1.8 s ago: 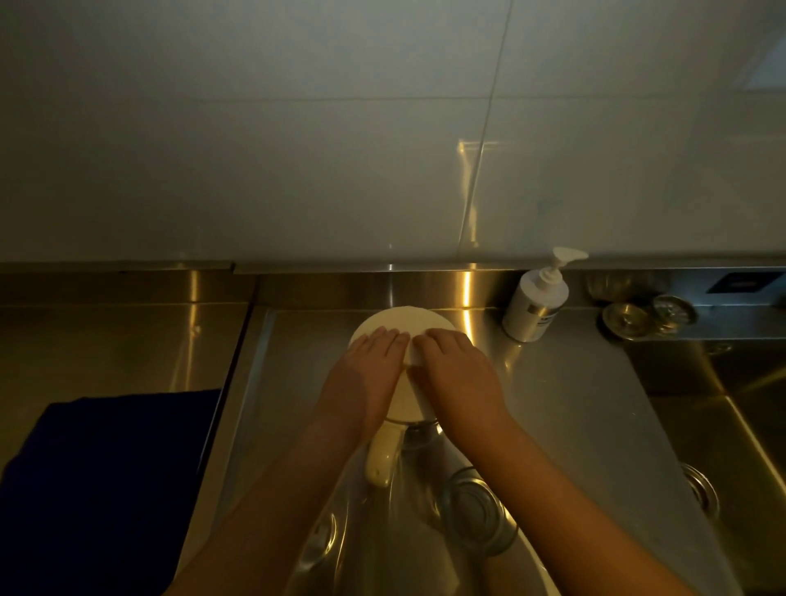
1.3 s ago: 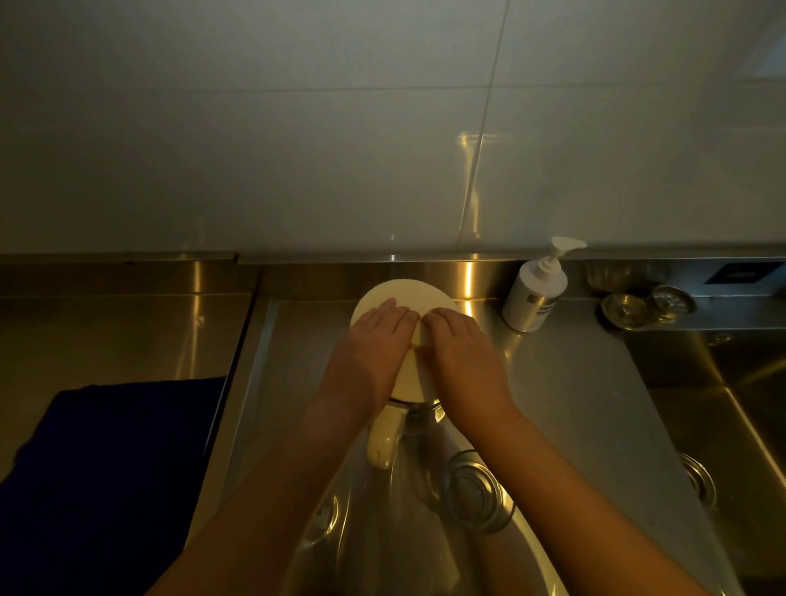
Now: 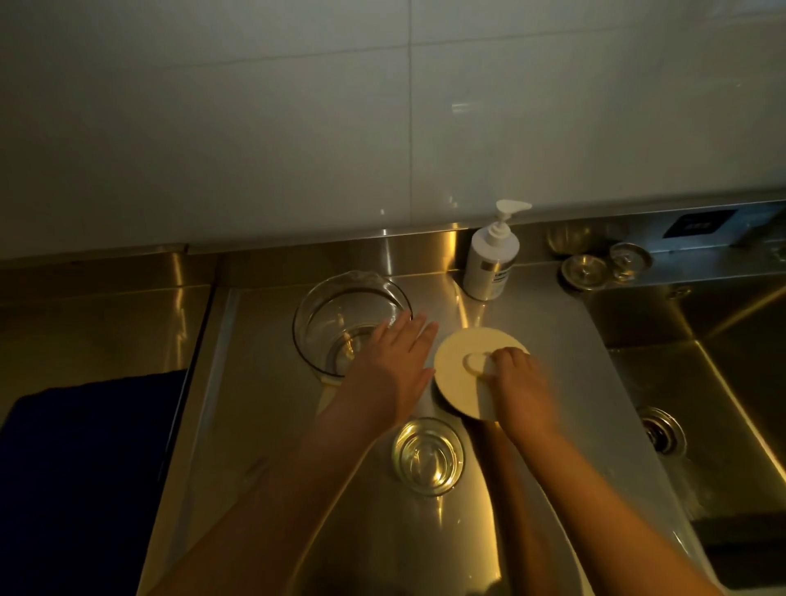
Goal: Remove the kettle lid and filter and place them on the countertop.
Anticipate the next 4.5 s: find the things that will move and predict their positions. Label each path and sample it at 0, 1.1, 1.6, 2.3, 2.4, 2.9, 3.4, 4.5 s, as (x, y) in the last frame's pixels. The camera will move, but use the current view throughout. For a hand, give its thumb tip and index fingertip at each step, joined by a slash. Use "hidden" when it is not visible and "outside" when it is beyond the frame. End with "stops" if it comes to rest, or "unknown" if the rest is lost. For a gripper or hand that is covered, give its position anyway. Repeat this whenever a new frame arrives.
glass kettle with cream base and handle: (354, 338) (354, 338) (354, 338) (350, 349) (352, 351) (353, 370) (359, 372) (354, 369)
cylindrical glass filter cup: (427, 456) (427, 456) (420, 459) (424, 469) (425, 468) (428, 476) (443, 471) (394, 470)
left hand: (434, 361)/(436, 312) (386, 390)/(388, 334) (353, 411)/(364, 350) (337, 425)/(329, 359) (346, 427)/(333, 360) (326, 416)/(325, 344) (323, 411)/(337, 334) (323, 401)/(331, 327)
right hand: (486, 379)/(493, 349) (378, 483)/(388, 418) (407, 487)/(395, 418) (401, 499)/(408, 426) (402, 499)/(407, 426) (418, 495)/(394, 426) (435, 504)/(390, 448) (415, 483)/(385, 429)

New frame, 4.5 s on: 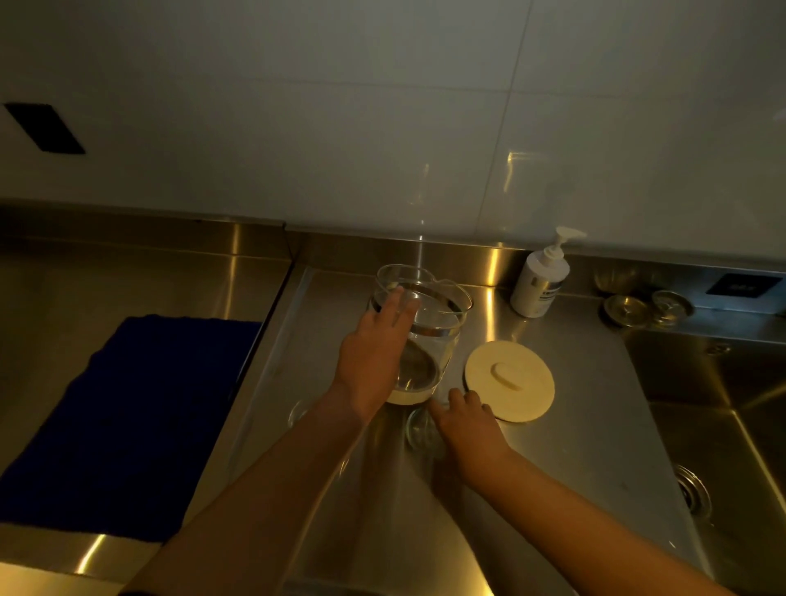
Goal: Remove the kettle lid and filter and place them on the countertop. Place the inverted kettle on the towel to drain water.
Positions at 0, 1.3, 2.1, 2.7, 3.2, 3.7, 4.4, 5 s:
glass kettle with cream base and handle: (416, 334) (61, 344) (80, 325) (79, 335) (86, 334) (42, 336) (61, 335) (82, 330)
cylindrical glass filter cup: (432, 431) (64, 446) (76, 430) (104, 438) (120, 436) (77, 435) (96, 432) (96, 432)
left hand: (388, 353)/(410, 290) (8, 346)/(7, 293) (9, 329)/(46, 293) (33, 379)/(22, 330) (37, 387)/(26, 331) outside/(14, 344) (28, 370)/(45, 332) (55, 364)/(66, 342)
right hand: (449, 446)/(430, 395) (54, 507)/(54, 431) (66, 487)/(65, 423) (69, 491)/(94, 424) (70, 448)/(73, 399) (25, 473)/(31, 423) (32, 383)/(25, 330) (95, 375)/(93, 336)

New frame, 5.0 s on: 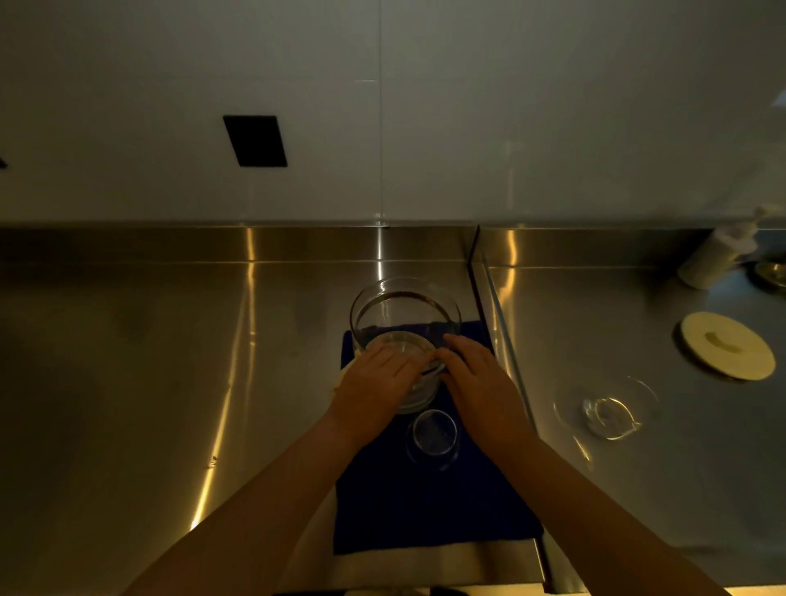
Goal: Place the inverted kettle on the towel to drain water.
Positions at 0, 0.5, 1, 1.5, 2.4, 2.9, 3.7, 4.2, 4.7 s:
glass kettle with cream base and handle: (404, 343) (433, 340) (419, 336) (398, 329) (371, 337) (369, 333) (451, 308) (443, 307) (400, 320)
left hand: (418, 378)/(425, 354) (442, 335)/(447, 308) (422, 335)/(436, 291) (400, 330)/(381, 276) (405, 416)/(398, 356) (391, 395)/(392, 348) (453, 345)/(446, 314) (411, 344)/(427, 288) (384, 374)/(402, 320)
right hand: (445, 385)/(440, 346) (462, 334)/(461, 312) (422, 375)/(454, 303) (415, 368)/(422, 304) (419, 368)/(404, 318) (425, 380)/(411, 333) (463, 335)/(451, 306) (431, 330)/(432, 282) (426, 356)/(416, 315)

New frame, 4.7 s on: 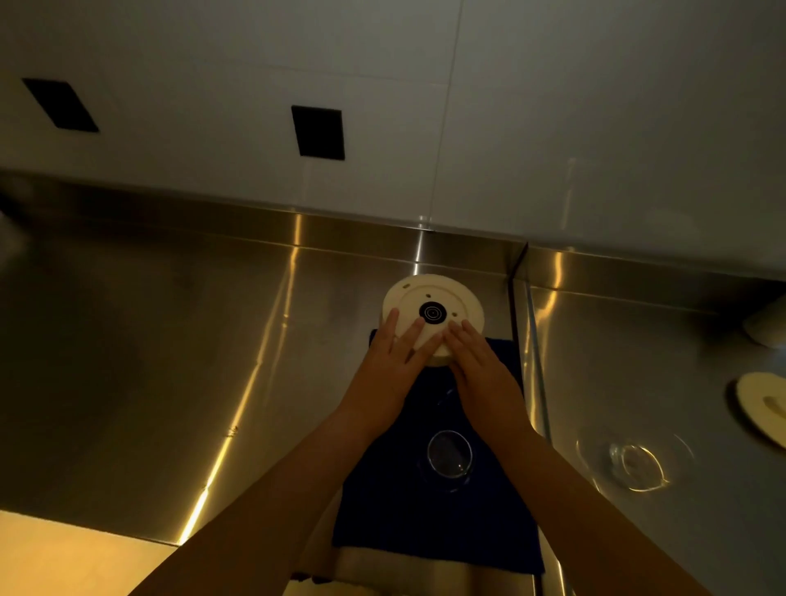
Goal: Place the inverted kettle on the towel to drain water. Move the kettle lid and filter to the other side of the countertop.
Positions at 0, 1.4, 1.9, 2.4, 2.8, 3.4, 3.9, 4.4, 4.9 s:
round cream kettle lid: (766, 407) (766, 407) (766, 407) (766, 407) (766, 407) (766, 407) (785, 411) (776, 413) (735, 400)
glass kettle with cream base and handle: (431, 329) (439, 329) (470, 344) (471, 342) (466, 351) stops
small shallow glass filter piece: (636, 462) (636, 462) (636, 462) (636, 462) (636, 462) (636, 462) (649, 451) (646, 448) (640, 449)
left hand: (406, 380)/(433, 330) (422, 356)/(412, 304) (447, 375)/(470, 326) (452, 380)/(479, 335) (572, 419)/(583, 367) (692, 484)/(691, 433) (716, 471)/(694, 409) (711, 468)/(691, 407) (712, 466)/(690, 405)
right hand: (452, 370)/(448, 328) (419, 366)/(449, 323) (444, 379)/(478, 351) (469, 396)/(485, 349) (563, 420)/(588, 376) (775, 456)/outside outside outside/(778, 394) (755, 446)/(744, 384)

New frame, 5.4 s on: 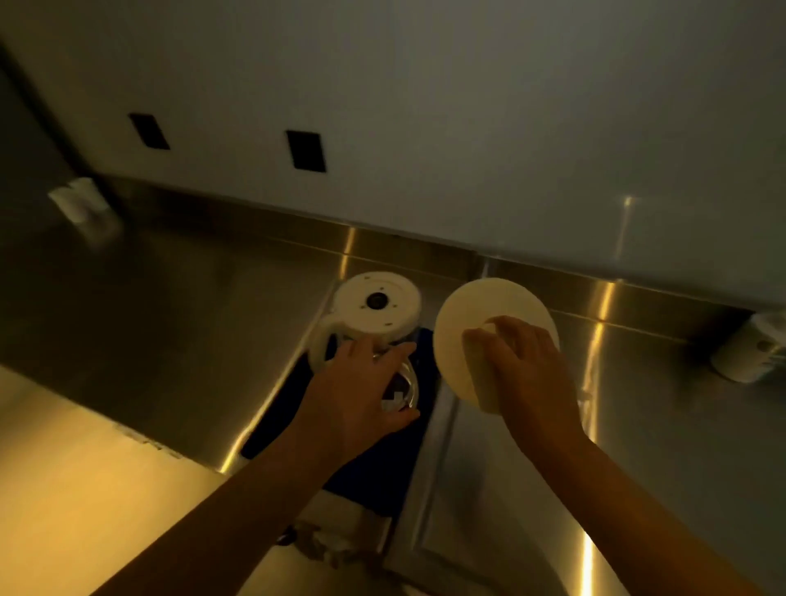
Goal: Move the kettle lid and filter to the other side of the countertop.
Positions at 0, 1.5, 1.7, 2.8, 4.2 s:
round cream kettle lid: (495, 344) outside outside (39, 255) outside
small shallow glass filter piece: (389, 385) outside outside (1, 277) hidden
left hand: (420, 406)/(415, 336) outside outside outside (83, 365)/(116, 341)
right hand: (470, 390)/(476, 330) outside outside (40, 264)/(47, 253) (115, 373)/(142, 361)

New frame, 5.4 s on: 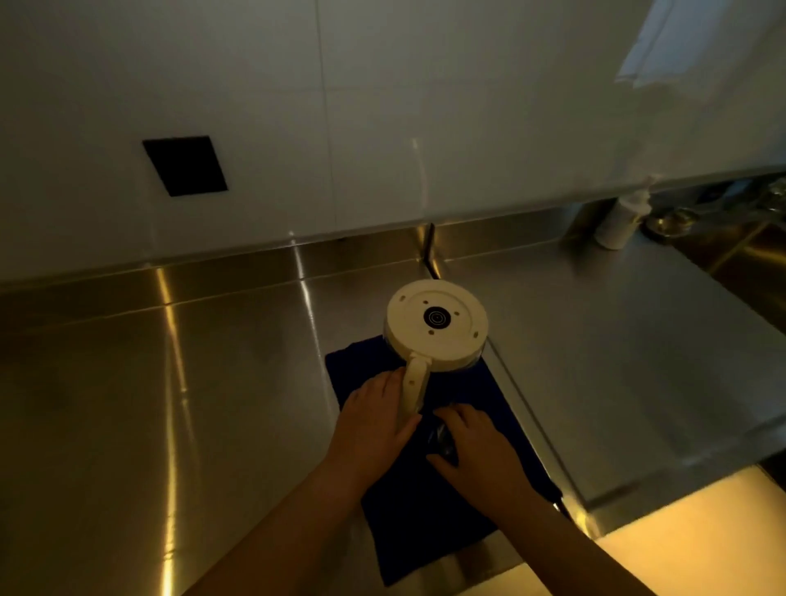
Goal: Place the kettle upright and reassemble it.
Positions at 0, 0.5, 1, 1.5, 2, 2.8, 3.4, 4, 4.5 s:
glass kettle with cream base and handle: (435, 342) (427, 338) (419, 334) (369, 370) (370, 374) (369, 380) (374, 366) (379, 362) (388, 360)
cylindrical glass filter cup: (447, 440) (467, 444) (476, 454) (472, 450) (466, 452) (441, 473) (443, 463) (455, 459) hidden
right hand: (423, 453)/(432, 404) (437, 474)/(422, 415) (450, 470)/(435, 421) (447, 470)/(434, 420) (438, 471)/(413, 423) (451, 495)/(425, 456) (447, 475)/(407, 431) (459, 483)/(413, 431) (458, 505)/(431, 475)

